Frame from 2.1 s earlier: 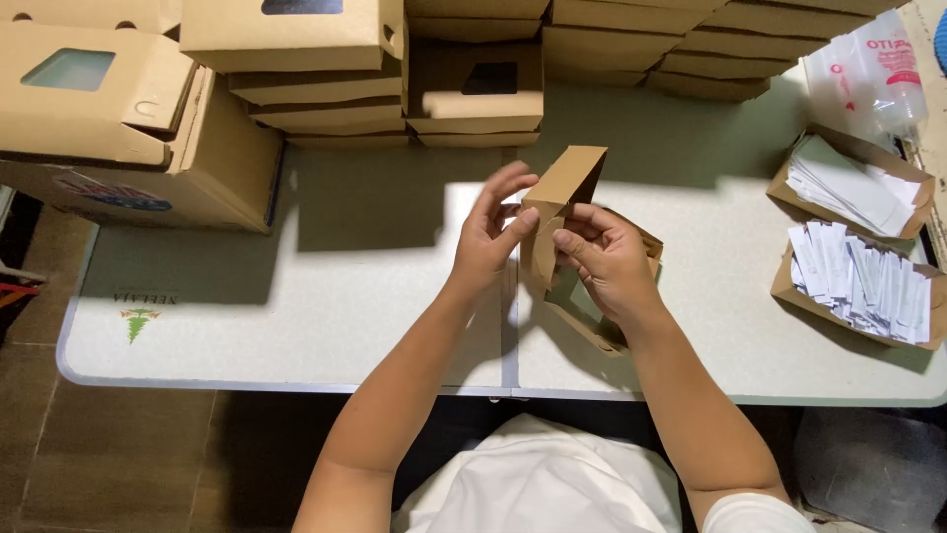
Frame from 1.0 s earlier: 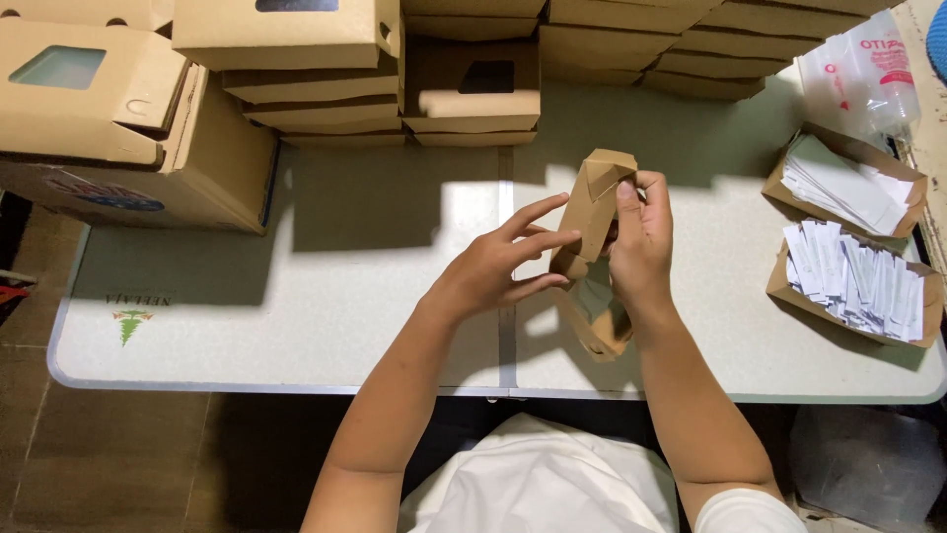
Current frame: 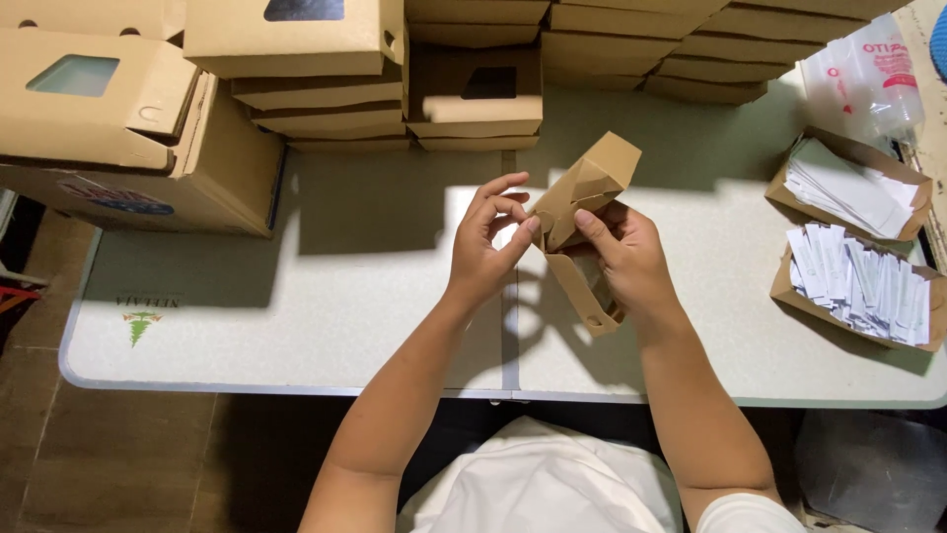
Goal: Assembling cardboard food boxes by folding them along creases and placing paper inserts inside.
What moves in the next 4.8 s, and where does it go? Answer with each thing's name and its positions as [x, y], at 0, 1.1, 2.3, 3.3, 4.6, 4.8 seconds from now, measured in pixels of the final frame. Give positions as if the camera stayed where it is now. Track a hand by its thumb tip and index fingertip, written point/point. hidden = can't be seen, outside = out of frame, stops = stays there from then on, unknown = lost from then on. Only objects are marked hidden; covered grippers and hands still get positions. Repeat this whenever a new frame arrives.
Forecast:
brown cardboard food box with window: [583, 234] [615, 190] [543, 218] [551, 220] [535, 208] [538, 212]
narrow white paper strips: hidden hidden hidden [898, 301] [524, 275] [525, 278]
left hand: [538, 221]/[525, 224] [567, 245]/[574, 230] [510, 204]/[502, 207] [516, 210]/[510, 216] [502, 208]/[506, 202] [501, 208]/[504, 205]
right hand: [574, 205]/[567, 218] [576, 220]/[583, 213] [740, 242]/[736, 229] [906, 302]/[910, 302] [565, 258]/[569, 249] [721, 190]/[730, 176]

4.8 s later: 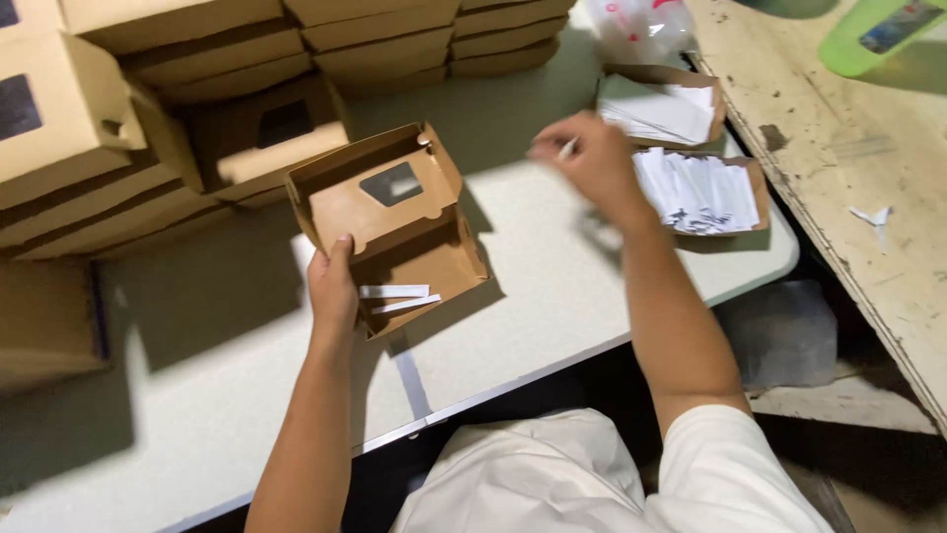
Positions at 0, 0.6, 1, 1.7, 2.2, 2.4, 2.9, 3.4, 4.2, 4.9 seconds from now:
brown cardboard food box with window: [388, 230] [390, 229] [387, 228] [397, 230] [394, 225] [397, 225] [391, 223] [392, 272] [396, 216] [371, 215]
white rectangular paper insert: [657, 110] [655, 106] [655, 91] [389, 218] [397, 280] [401, 280] [384, 276] hidden hidden hidden
left hand: [346, 241]/[351, 235] [348, 233]/[355, 243] [346, 231]/[353, 242] [312, 228]/[349, 225] [332, 225]/[329, 217] [327, 230]/[327, 221] [311, 239]/[304, 207] [286, 263]/[303, 226] [335, 258]/[299, 230] [318, 233]/[300, 221]
right hand: [535, 152]/[538, 137] [683, 120]/[676, 118] [698, 106]/[689, 101] [454, 205]/[448, 202] [438, 271]/[436, 269] [429, 239]/[428, 228] [452, 194]/[445, 174] [466, 256]/[437, 229] [454, 227]/[448, 181] [434, 262]/[431, 203]

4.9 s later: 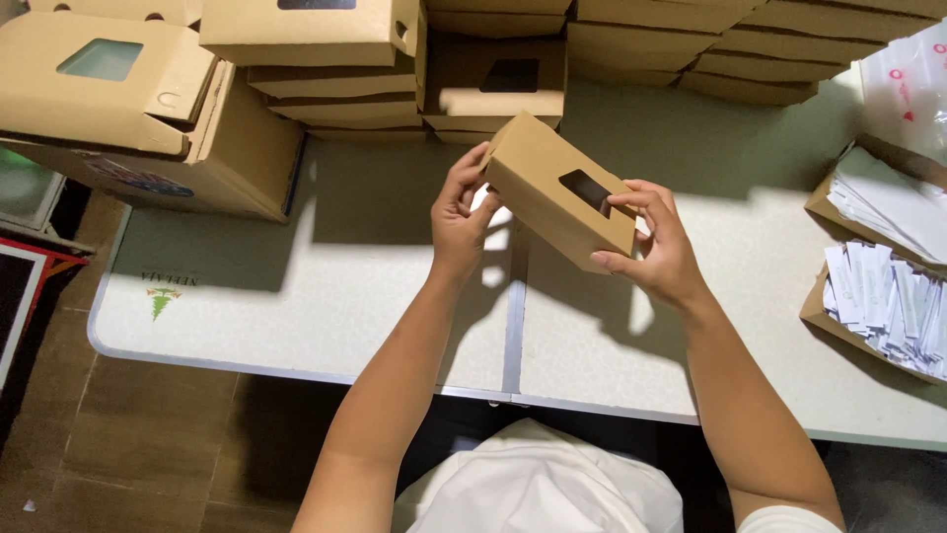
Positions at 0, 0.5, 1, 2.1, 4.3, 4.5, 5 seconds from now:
brown cardboard food box with window: [559, 192] [563, 167] [558, 165] [522, 84] [505, 69] stops
die-cut cardboard box blank with window: [115, 30] [115, 30] [115, 30] [115, 30] [101, 3] [111, 1] [266, 23]
left hand: [508, 189]/[496, 172] [586, 256]/[572, 238] [554, 268]/[511, 220] [508, 194]/[516, 203] [544, 260]/[535, 267] [497, 226]/[486, 235] [496, 196]/[498, 206]
right hand: [594, 262]/[616, 205] [597, 240]/[612, 201] [576, 260]/[618, 200] [591, 78]/[622, 77] [114, 117]/[111, 111] [100, 85]/[105, 71] unknown

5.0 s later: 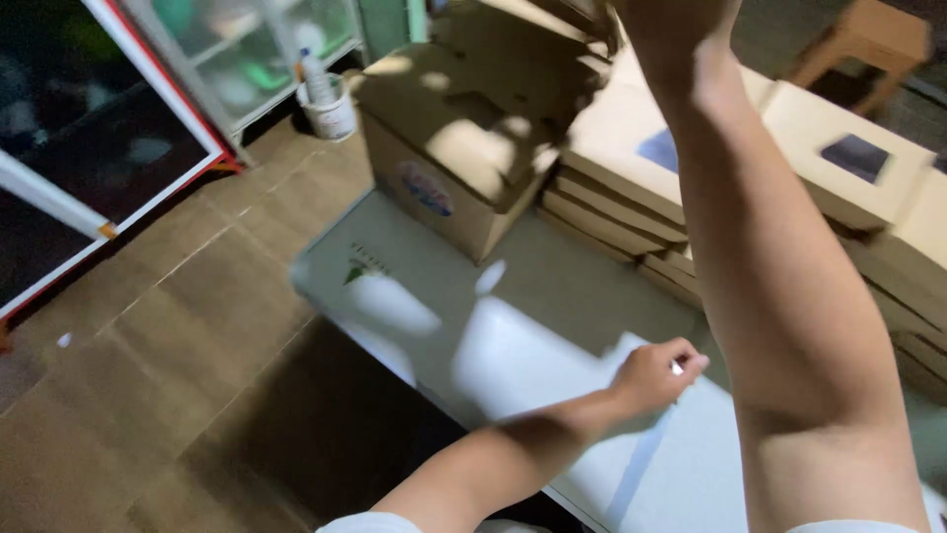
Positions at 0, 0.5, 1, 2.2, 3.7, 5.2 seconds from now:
die-cut cardboard box blank with window: [613, 155] [794, 276] [692, 469] [695, 476] stops
left hand: [700, 364]/[692, 371] [689, 351]/[688, 357] [701, 367]/[699, 338] [699, 361]/[694, 370] [701, 368]/[699, 374] [720, 390]/[710, 355]

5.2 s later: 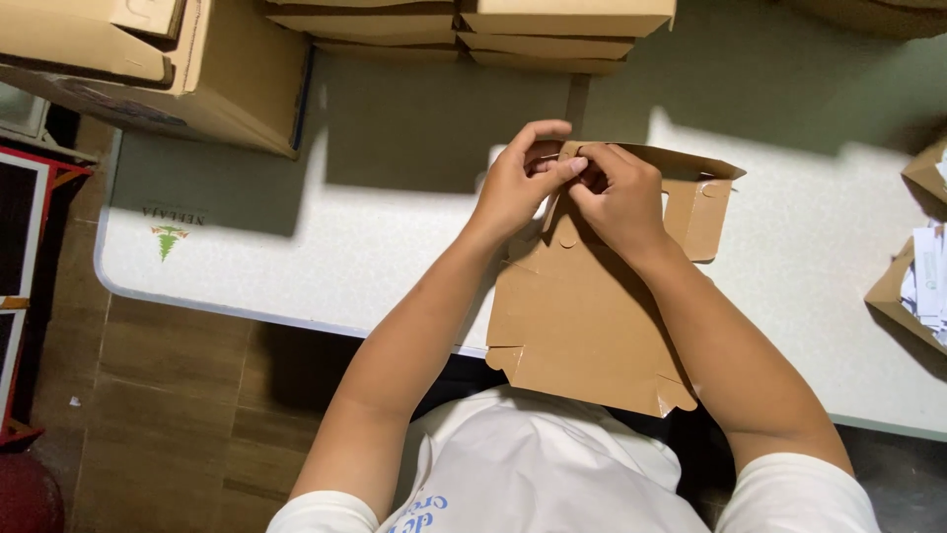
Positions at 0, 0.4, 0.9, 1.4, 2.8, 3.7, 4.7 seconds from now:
die-cut cardboard box blank with window: [607, 266] [612, 261] [606, 232] [634, 238] [652, 253] [647, 246] [666, 214]
left hand: [581, 165]/[565, 125] [578, 169]/[574, 123] [547, 135]/[533, 104] [735, 136]/[782, 90] [700, 150]/[700, 142] [700, 148]/[704, 149] [563, 177]/[567, 175]
right hand: [582, 169]/[575, 163] [581, 164]/[581, 160] [712, 157]/[719, 147] [724, 163]/[724, 150] [729, 148]/[728, 142] [718, 153]/[727, 145] [755, 155]/[783, 129]

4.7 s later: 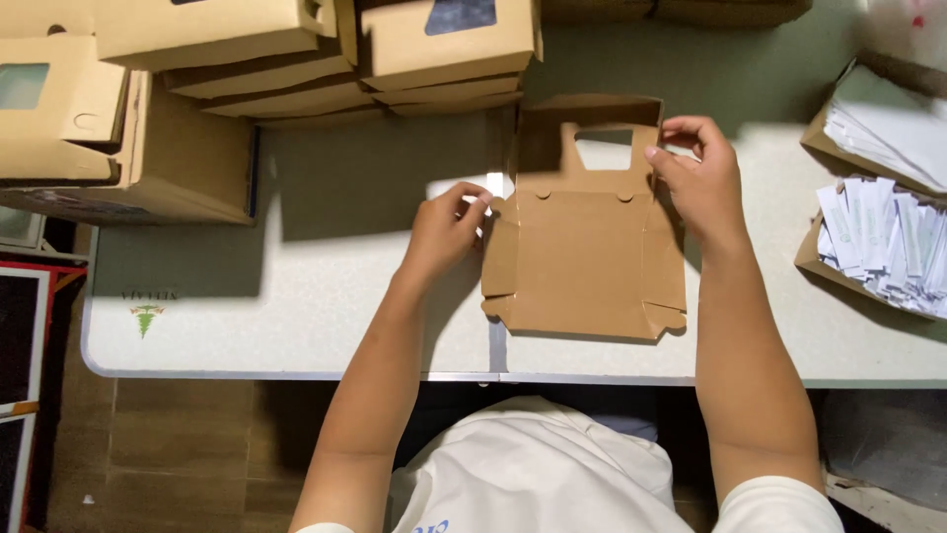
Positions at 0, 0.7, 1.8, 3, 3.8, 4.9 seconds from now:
left hand: [485, 200]/[490, 197] [502, 213]/[506, 207] [524, 232]/[552, 234] [518, 272]/[501, 280] [523, 277]/[491, 290] [520, 279]/[506, 244]
right hand: [650, 151]/[669, 124] [518, 257]/[540, 261] [606, 241]/[598, 226] [555, 249]/[561, 231] [555, 255]/[566, 252] [547, 233]/[533, 209]

